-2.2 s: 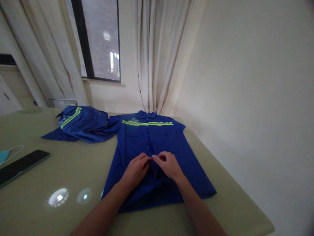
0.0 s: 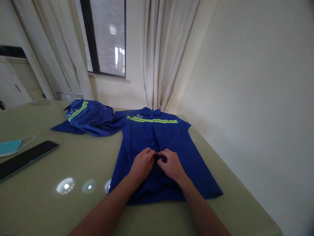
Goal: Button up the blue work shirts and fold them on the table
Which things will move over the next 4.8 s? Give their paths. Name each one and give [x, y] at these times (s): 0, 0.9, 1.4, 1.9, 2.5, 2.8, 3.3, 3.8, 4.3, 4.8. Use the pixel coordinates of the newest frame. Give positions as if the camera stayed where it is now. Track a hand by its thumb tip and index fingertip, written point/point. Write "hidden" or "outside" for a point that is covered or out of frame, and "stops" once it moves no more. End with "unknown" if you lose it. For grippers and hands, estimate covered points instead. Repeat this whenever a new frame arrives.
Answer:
blue work shirt with neon stripes: [158, 146] [158, 145] [159, 146] [159, 146] [159, 153] [160, 153] [159, 153] stops
left hand: [153, 156]/[157, 156] [154, 155]/[156, 153] [155, 156]/[158, 156] [152, 158]/[154, 151] [155, 151]/[156, 152] [156, 152]/[155, 152] [154, 148]/[155, 148] [156, 147]/[159, 147] [153, 150]/[161, 146] [155, 147]/[159, 148]
right hand: [160, 160]/[155, 157] [157, 155]/[156, 156] [158, 154]/[158, 155] [163, 156]/[159, 154] [163, 152]/[162, 152] [163, 150]/[161, 149] [165, 150]/[162, 144] [163, 150]/[158, 146] [161, 152]/[158, 149] [158, 148]/[157, 149]

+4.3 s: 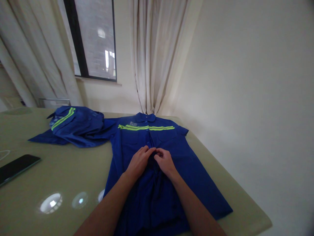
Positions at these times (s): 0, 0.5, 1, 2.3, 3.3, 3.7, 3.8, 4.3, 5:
blue work shirt with neon stripes: [153, 159] [152, 159] [153, 161] [155, 164] [152, 170] [152, 167] stops
left hand: [147, 154]/[155, 150] [149, 152]/[153, 152] [149, 155]/[152, 153] [146, 162]/[149, 157] [149, 175]/[151, 162] [147, 152]/[149, 152] stops
right hand: [155, 156]/[151, 154] [152, 152]/[151, 153] [153, 152]/[152, 154] [157, 232]/[158, 210] [145, 155]/[147, 156] [154, 153]/[152, 147] [156, 152]/[153, 148] [153, 152]/[152, 151] [154, 150]/[151, 151]

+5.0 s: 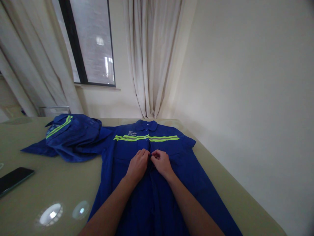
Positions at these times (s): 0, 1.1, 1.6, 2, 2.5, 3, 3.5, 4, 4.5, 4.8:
blue work shirt with neon stripes: [153, 174] [153, 174] [153, 174] [152, 174] [153, 174] [152, 174] [152, 175] [152, 174] [152, 176] [151, 188]
left hand: [146, 157]/[149, 158] [146, 157]/[149, 156] [146, 155]/[152, 155] [149, 154]/[151, 154] [148, 154]/[150, 154] [147, 157]/[151, 151] [149, 155]/[150, 152] [147, 158]/[151, 155] [146, 159]/[147, 150] [147, 175]/[147, 162]

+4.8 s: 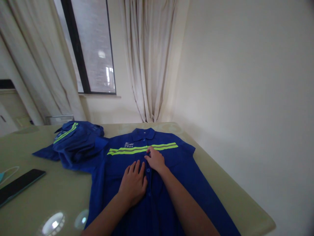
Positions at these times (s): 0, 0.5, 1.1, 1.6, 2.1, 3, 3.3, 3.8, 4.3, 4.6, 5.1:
blue work shirt with neon stripes: [150, 187] [149, 185] [151, 186] [151, 186] [151, 185] [150, 196] [150, 196] [151, 196] stops
left hand: [145, 175]/[146, 163] [144, 155]/[145, 154] [145, 155]/[147, 156] [145, 155]/[147, 155] [146, 154]/[147, 154] [145, 170]/[147, 159] [146, 154]/[146, 153] [145, 151]/[147, 152] [146, 149]/[148, 150] stops
right hand: [146, 156]/[147, 153] [147, 155]/[151, 154] [150, 152]/[149, 154] [149, 154]/[148, 154] [150, 153]/[149, 154] [146, 151]/[149, 150] [150, 145]/[150, 148] [149, 148]/[148, 148] stops

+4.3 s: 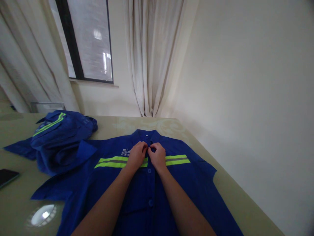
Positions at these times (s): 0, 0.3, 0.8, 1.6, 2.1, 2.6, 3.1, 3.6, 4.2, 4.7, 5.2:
blue work shirt with neon stripes: [151, 201] [151, 201] [151, 201] [151, 200] [149, 195] [148, 188] [153, 191] [145, 196] [147, 181] [145, 174] [144, 175]
left hand: [146, 147]/[148, 149] [146, 147]/[149, 148] [146, 147]/[148, 146] [144, 148]/[146, 149] [154, 166]/[152, 156] [155, 162]/[155, 153] [148, 171]/[153, 162] outside/[85, 217] [76, 166]/[80, 160] unknown
right hand: [150, 148]/[148, 147] [151, 147]/[148, 148] [150, 148]/[148, 149] [155, 145]/[151, 144] [150, 139]/[145, 140] [151, 140]/[147, 140] outside/[148, 197] [145, 230]/[146, 192] [185, 143]/[188, 143] [183, 134]/[186, 130] [179, 130]/[180, 128]

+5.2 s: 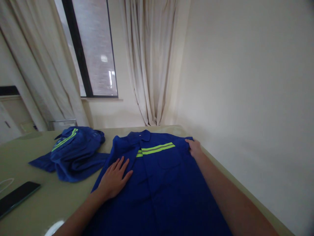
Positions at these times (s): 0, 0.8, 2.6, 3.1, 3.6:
blue work shirt with neon stripes: [149, 184] [146, 186] [148, 197] [144, 165] [145, 197]
left hand: [132, 169]/[129, 160] [102, 161]/[102, 152] [76, 203]/[82, 189] [98, 179]/[93, 171] [92, 180]/[91, 171]
right hand: [181, 136]/[182, 134] [165, 151]/[167, 145] [217, 169]/[210, 168] [188, 165]/[189, 156] [190, 160]/[192, 158]

